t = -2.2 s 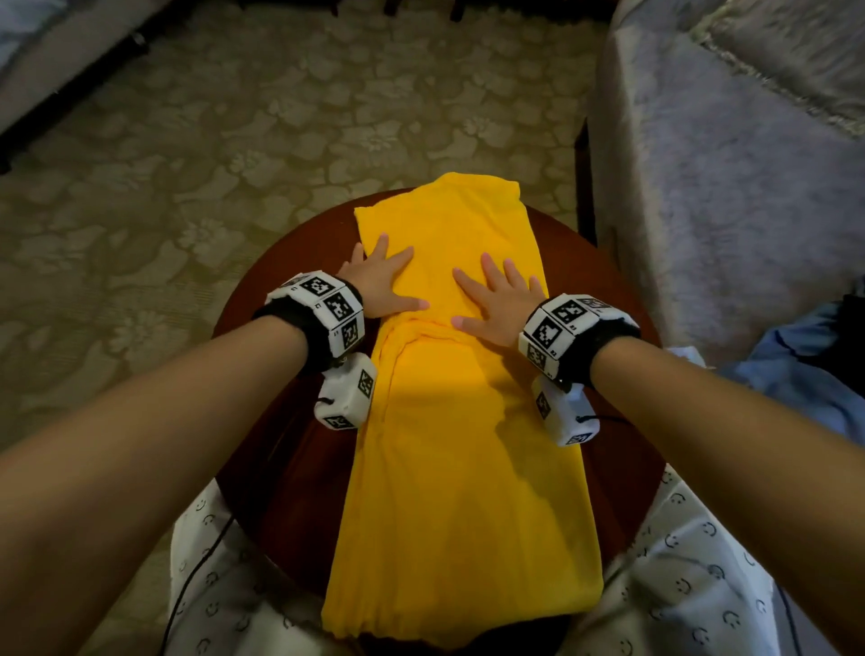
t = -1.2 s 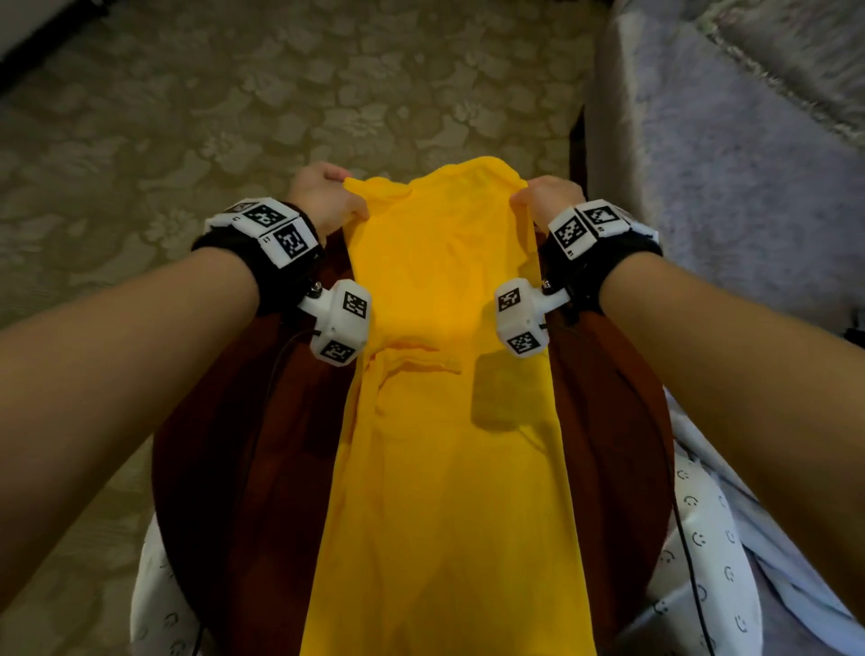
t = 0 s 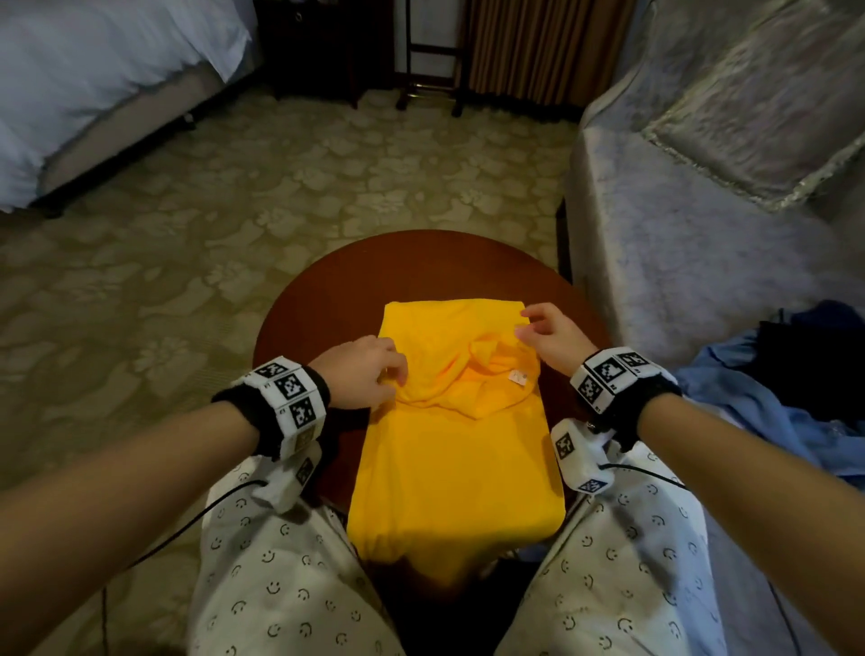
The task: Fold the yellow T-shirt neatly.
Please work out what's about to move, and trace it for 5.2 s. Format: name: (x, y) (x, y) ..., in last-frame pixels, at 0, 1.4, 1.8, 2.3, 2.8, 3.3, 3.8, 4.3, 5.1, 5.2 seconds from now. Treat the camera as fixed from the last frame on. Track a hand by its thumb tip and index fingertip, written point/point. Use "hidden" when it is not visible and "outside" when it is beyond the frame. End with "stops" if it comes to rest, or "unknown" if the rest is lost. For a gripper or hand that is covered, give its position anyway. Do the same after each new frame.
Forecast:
yellow T-shirt: (457, 433) (456, 422) (455, 421) (465, 415) (465, 399) (464, 396) (458, 394) (461, 416) (451, 401) (449, 388)
left hand: (395, 383)/(403, 382) (410, 307)/(411, 290) (423, 352)/(431, 310) (429, 323)/(435, 277) (435, 249)/(427, 231) (421, 248)/(420, 235) (408, 253)/(410, 239) (417, 357)/(418, 342) (433, 335)/(427, 288) (432, 326)/(426, 280)
right hand: (515, 332)/(518, 319) (496, 308)/(509, 290) (474, 355)/(467, 317) (481, 329)/(471, 281) (493, 247)/(498, 246) (522, 243)/(512, 243) (526, 245)/(515, 239) (539, 345)/(522, 347) (470, 342)/(473, 295) (468, 333)/(471, 288)

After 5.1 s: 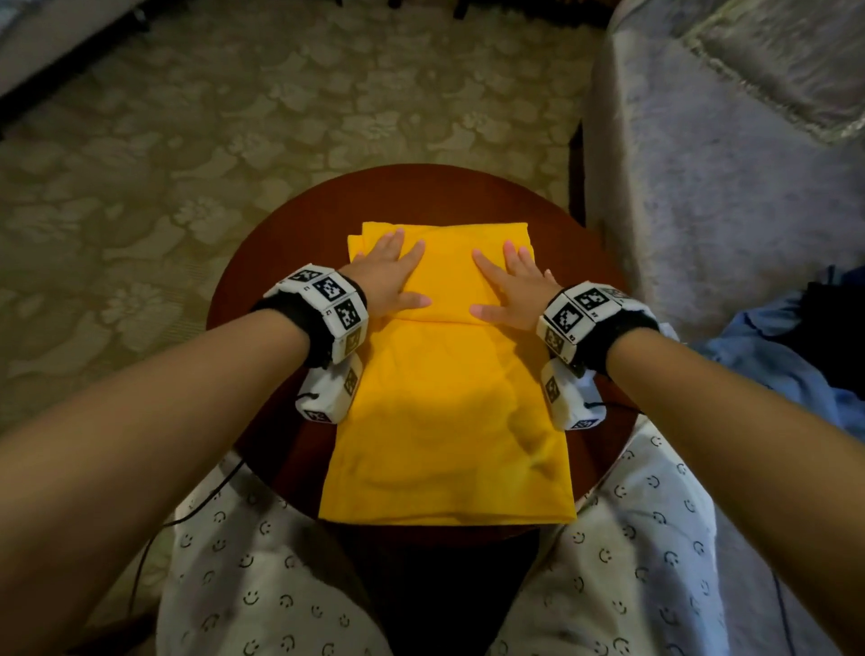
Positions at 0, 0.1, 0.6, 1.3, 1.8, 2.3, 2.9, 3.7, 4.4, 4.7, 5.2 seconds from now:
yellow T-shirt: (446, 379) (444, 363) (444, 314) (449, 320) (459, 316) (466, 356) (462, 352) (446, 240) (453, 344) (445, 344) (444, 332)
left hand: (425, 302)/(419, 241) (424, 291)/(417, 232) (428, 244)/(420, 191) (400, 191)/(396, 172) (400, 236)/(396, 223) (430, 375)/(411, 359) (417, 292)/(407, 267) (407, 198)/(402, 167) (413, 382)/(401, 349) (430, 317)/(415, 273) (433, 314)/(421, 274)
right hand: (469, 310)/(475, 251) (468, 299)/(472, 242) (468, 252)/(474, 202) (504, 205)/(508, 183) (532, 238)/(534, 218) (511, 365)/(534, 344) (500, 283)/(496, 256) (510, 197)/(521, 181) (516, 395)/(513, 355) (457, 315)/(461, 261) (455, 323)/(471, 272)

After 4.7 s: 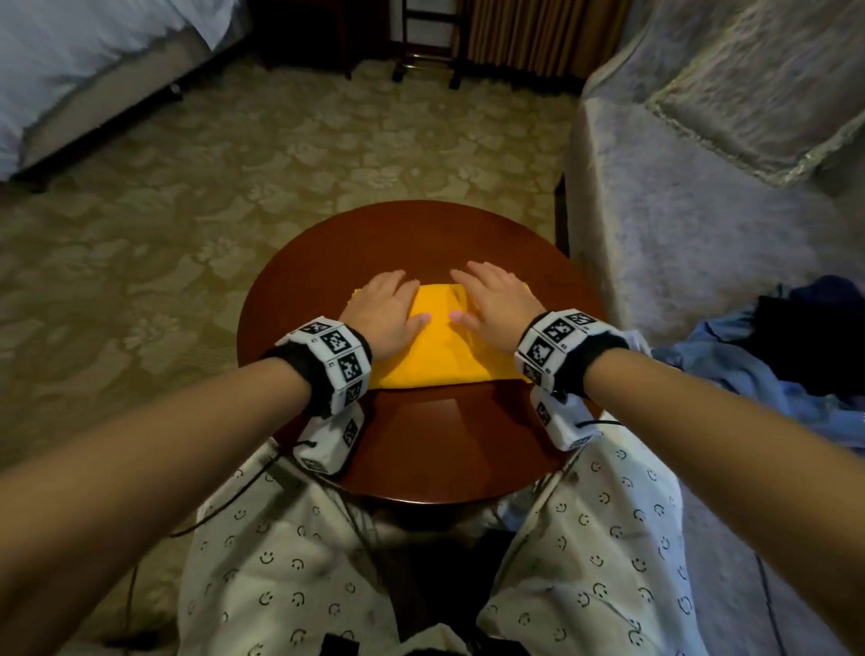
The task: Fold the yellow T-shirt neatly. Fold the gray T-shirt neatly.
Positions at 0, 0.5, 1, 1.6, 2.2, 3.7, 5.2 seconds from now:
yellow T-shirt: (441, 338) (440, 332) (440, 321) (440, 341) (388, 301) outside outside
left hand: (428, 314)/(416, 281) (430, 315)/(420, 285) (399, 295)/(385, 273) (409, 311)/(398, 309) (363, 264)/(358, 268) outside outside
right hand: (450, 312)/(453, 270) (449, 324)/(462, 283) (469, 317)/(501, 290) (449, 312)/(474, 322) (406, 270)/(405, 274) outside outside

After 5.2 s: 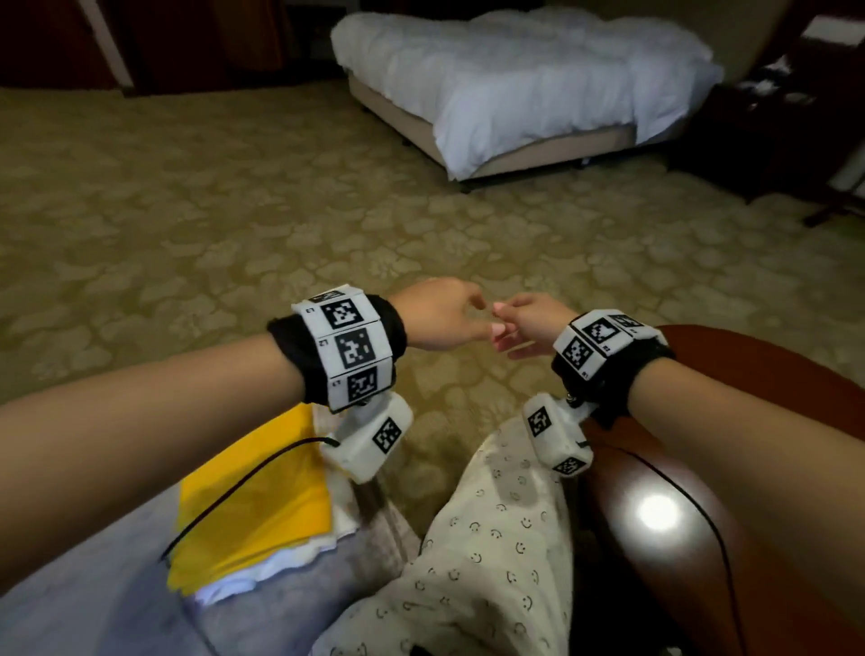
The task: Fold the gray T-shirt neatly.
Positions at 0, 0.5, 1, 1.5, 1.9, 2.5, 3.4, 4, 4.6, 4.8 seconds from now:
gray printed T-shirt: hidden outside outside outside outside outside outside outside (832, 416) (830, 413)
left hand: (506, 323)/(486, 302) outside outside outside outside outside outside outside outside outside
right hand: (491, 302)/(489, 313) outside outside outside outside outside outside outside outside outside

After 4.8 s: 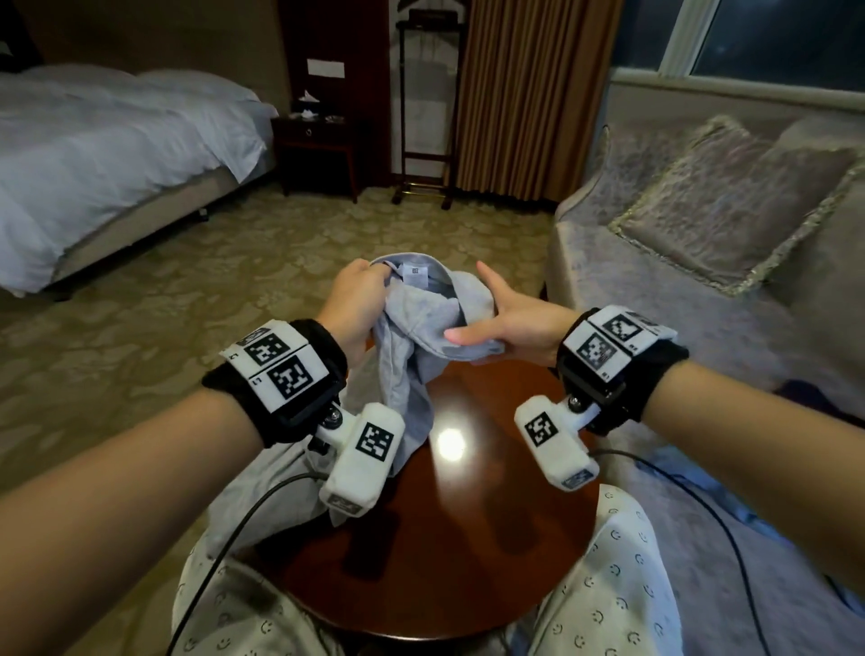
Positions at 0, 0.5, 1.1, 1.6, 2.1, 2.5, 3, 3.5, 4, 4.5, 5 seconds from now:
gray printed T-shirt: (392, 379) (389, 385) (402, 372) (407, 347) (420, 341) (455, 310) (457, 384) (426, 521) (430, 492) (433, 473) (419, 471)
left hand: (390, 276)/(401, 273) (401, 338)/(394, 319) (310, 227)/(292, 253) (203, 186)/(220, 186) outside unknown
right hand: (441, 343)/(476, 272) (513, 261)/(520, 263) (547, 280)/(547, 275) (621, 201)/(611, 194) (722, 65)/(707, 36) unknown

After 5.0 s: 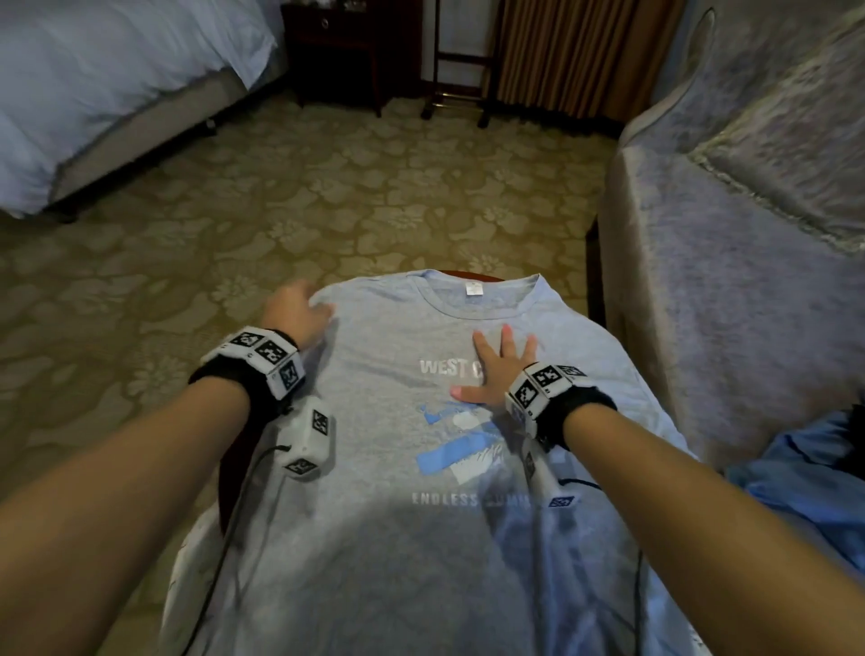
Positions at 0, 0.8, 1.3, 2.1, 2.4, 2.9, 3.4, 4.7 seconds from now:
gray printed T-shirt: (446, 467) (444, 466) (462, 471) (453, 471) (457, 457) (449, 468) (444, 485) (447, 480)
left hand: (332, 306)/(315, 295) (280, 311)/(278, 302) (443, 442)/(436, 354) (441, 451)/(419, 374) (442, 428)/(424, 359) (377, 444)/(353, 409) (374, 553)/(354, 450) (349, 519)/(314, 438)
right hand: (447, 393)/(476, 333) (452, 390)/(478, 331) (511, 385)/(528, 340) (531, 467)/(536, 378) (528, 466)/(532, 369) (581, 450)/(614, 417) (620, 542)/(636, 520) (541, 538)/(570, 448)

